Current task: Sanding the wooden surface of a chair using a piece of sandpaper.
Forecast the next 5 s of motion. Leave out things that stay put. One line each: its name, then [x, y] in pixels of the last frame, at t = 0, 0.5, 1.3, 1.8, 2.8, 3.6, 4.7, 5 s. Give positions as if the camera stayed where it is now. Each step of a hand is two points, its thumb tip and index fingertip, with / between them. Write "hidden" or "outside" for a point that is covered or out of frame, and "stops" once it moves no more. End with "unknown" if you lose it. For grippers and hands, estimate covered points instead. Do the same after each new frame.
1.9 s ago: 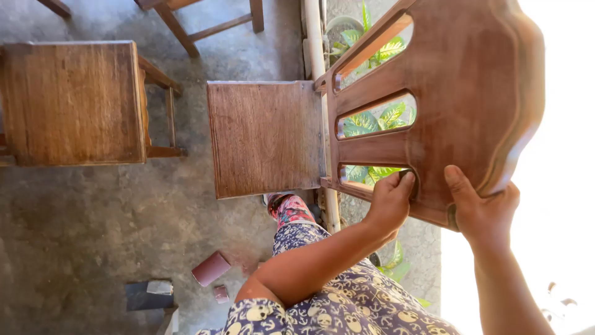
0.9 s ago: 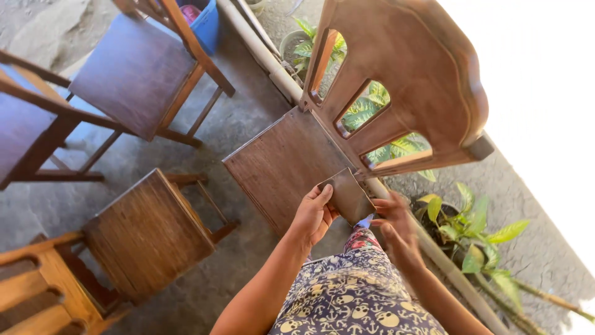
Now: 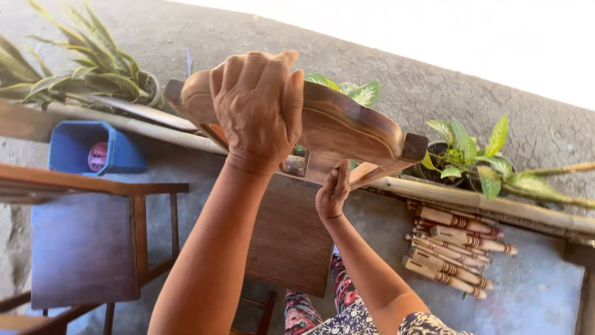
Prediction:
folded piece of sandpaper: [338, 171] [336, 174] [341, 175] [334, 184] [330, 187] [333, 199] [345, 175] [333, 181]
wooden chair with scalloped, slotted backrest: [297, 167] [295, 170] [296, 178] [302, 169] [289, 171] [288, 178] [299, 174] [300, 174]
left hand: [299, 67]/[296, 54] [294, 83]/[291, 66] [290, 98]/[287, 81] [291, 99]/[288, 79] [295, 91]/[289, 71] [294, 92]/[290, 69] [290, 89]/[291, 71] [297, 86]/[297, 69]
right hand: [335, 171]/[343, 153] [333, 177]/[331, 163] [338, 182]/[340, 162] [327, 191]/[335, 176] [332, 213]/[324, 189] [324, 206]/[337, 193] [332, 187]/[350, 172] [324, 183]/[339, 170]

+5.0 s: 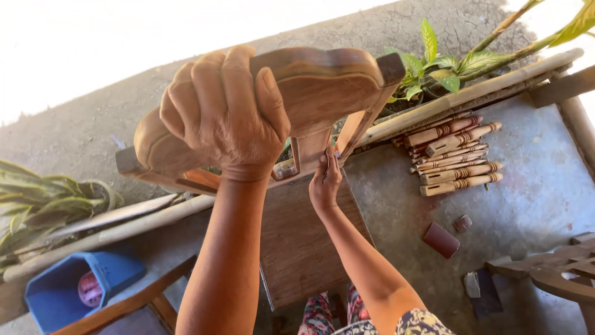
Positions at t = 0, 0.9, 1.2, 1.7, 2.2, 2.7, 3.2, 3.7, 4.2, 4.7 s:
folded piece of sandpaper: [330, 154] [335, 148] [337, 202] [365, 187] [375, 156] [349, 120] [343, 128] [347, 128] [352, 129] [342, 128]
wooden chair with scalloped, slotted backrest: [296, 163] [297, 167] [297, 165] [283, 150] [283, 150] [296, 118] stops
left hand: [264, 71]/[251, 55] [268, 60]/[248, 40] [277, 68]/[251, 40] [363, 189]/[365, 188] [384, 161]/[381, 159] [359, 123]/[349, 118] [349, 136]/[344, 119] [354, 129]/[348, 121] [354, 127]/[357, 124] [347, 138]/[342, 122]
right hand: [322, 160]/[330, 140] [329, 154]/[328, 136] [347, 205]/[342, 201] [378, 185]/[375, 187] [414, 143]/[412, 137] [445, 16]/outside [442, 17]/[442, 1] [444, 19]/[441, 3] [441, 19]/[440, 4] [436, 18]/[436, 3]

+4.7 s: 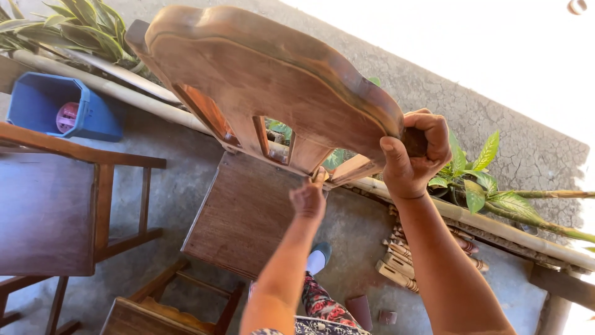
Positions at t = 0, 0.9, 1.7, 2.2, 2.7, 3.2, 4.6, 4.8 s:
folded piece of sandpaper: [321, 174] [317, 173] [323, 175] [313, 184] [318, 175] [319, 173] [318, 178] [313, 188]
wooden chair with scalloped, slotted backrest: [284, 144] [287, 137] [299, 139] [299, 146] stops
left hand: [319, 185]/[324, 170] [315, 185]/[323, 170] [324, 183]/[326, 172] [316, 181]/[312, 189] [323, 179]/[318, 166] [322, 181]/[314, 165] [321, 185]/[318, 171] [313, 194]/[317, 177]
right hand: [382, 140]/[403, 128] [385, 138]/[404, 124] [396, 141]/[415, 139] [414, 149]/[413, 146] [368, 155]/[362, 137] [361, 158]/[366, 155] [358, 158]/[358, 149] [363, 152]/[368, 151]

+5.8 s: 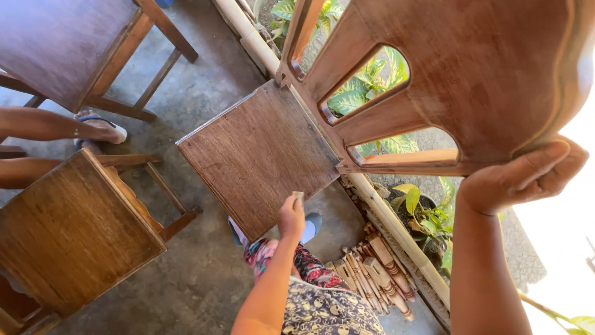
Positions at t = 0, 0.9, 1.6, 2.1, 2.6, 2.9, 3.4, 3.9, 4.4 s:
folded piece of sandpaper: [297, 197] [281, 202] [225, 205] [245, 243] [286, 210] [313, 183] [321, 191] [343, 191] [356, 192]
wooden chair with scalloped, slotted backrest: [367, 116] [384, 82] [380, 133] [350, 99] [403, 91] [418, 85] [389, 100] [360, 118] [360, 118]
left hand: [299, 200]/[300, 196] [279, 197]/[281, 194] [228, 192]/[227, 195] [239, 233]/[244, 233] [286, 204]/[285, 208] [311, 185]/[311, 181] [321, 183]/[328, 179] [339, 177]/[338, 176] [341, 191]/[343, 180]
right hand: [569, 151]/[535, 159] [517, 152]/[531, 157] unknown

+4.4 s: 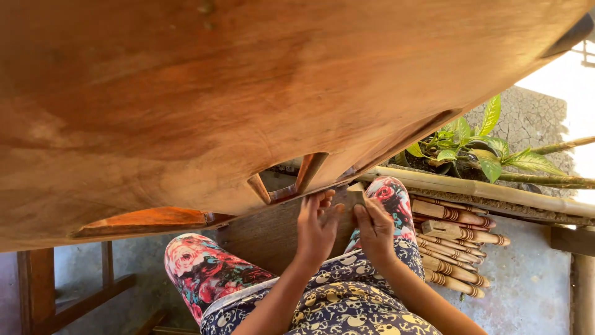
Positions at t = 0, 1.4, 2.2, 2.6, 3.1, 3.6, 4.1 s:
folded piece of sandpaper: [357, 193] [350, 187] [344, 170] [341, 172] [345, 166] [347, 170] [347, 163]
wooden chair with scalloped, slotted backrest: [274, 149] [277, 164] [273, 146] [271, 156] [270, 152] [279, 140] [276, 134]
left hand: [341, 209]/[332, 195] [321, 192]/[309, 195] [312, 191]/[304, 176] [312, 189]/[302, 179] [313, 180]/[303, 174] stops
right hand: [356, 206]/[350, 198] [356, 191]/[346, 183] [341, 181]/[335, 181] [347, 185]/[335, 169] [351, 176]/[339, 169] [356, 180]/[347, 169] [353, 180]/[345, 160]

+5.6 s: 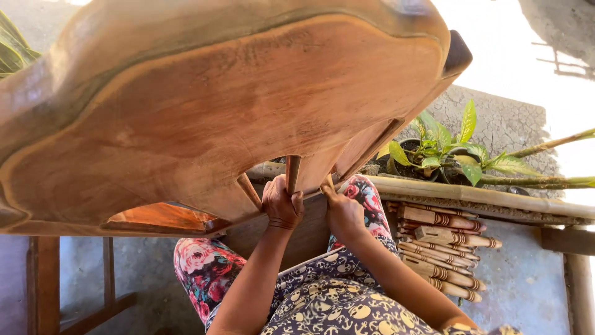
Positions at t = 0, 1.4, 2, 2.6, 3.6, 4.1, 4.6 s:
folded piece of sandpaper: [328, 183] [335, 179] [325, 180] [345, 131] [335, 146] [326, 166] [328, 165]
wooden chair with scalloped, slotted backrest: [260, 154] [263, 150] [263, 147] [259, 141] stops
left hand: [298, 198]/[293, 184] [300, 196]/[291, 187] [300, 184]/[289, 184] [295, 191]/[288, 178] [293, 193]/[288, 180] [293, 195]/[288, 182] [296, 188]/[288, 180]
right hand: [333, 201]/[324, 186] [347, 193]/[340, 184] [317, 190]/[314, 188] [340, 144]/[328, 146] [331, 157]/[330, 130] [327, 174]/[324, 149] [329, 179]/[328, 153]

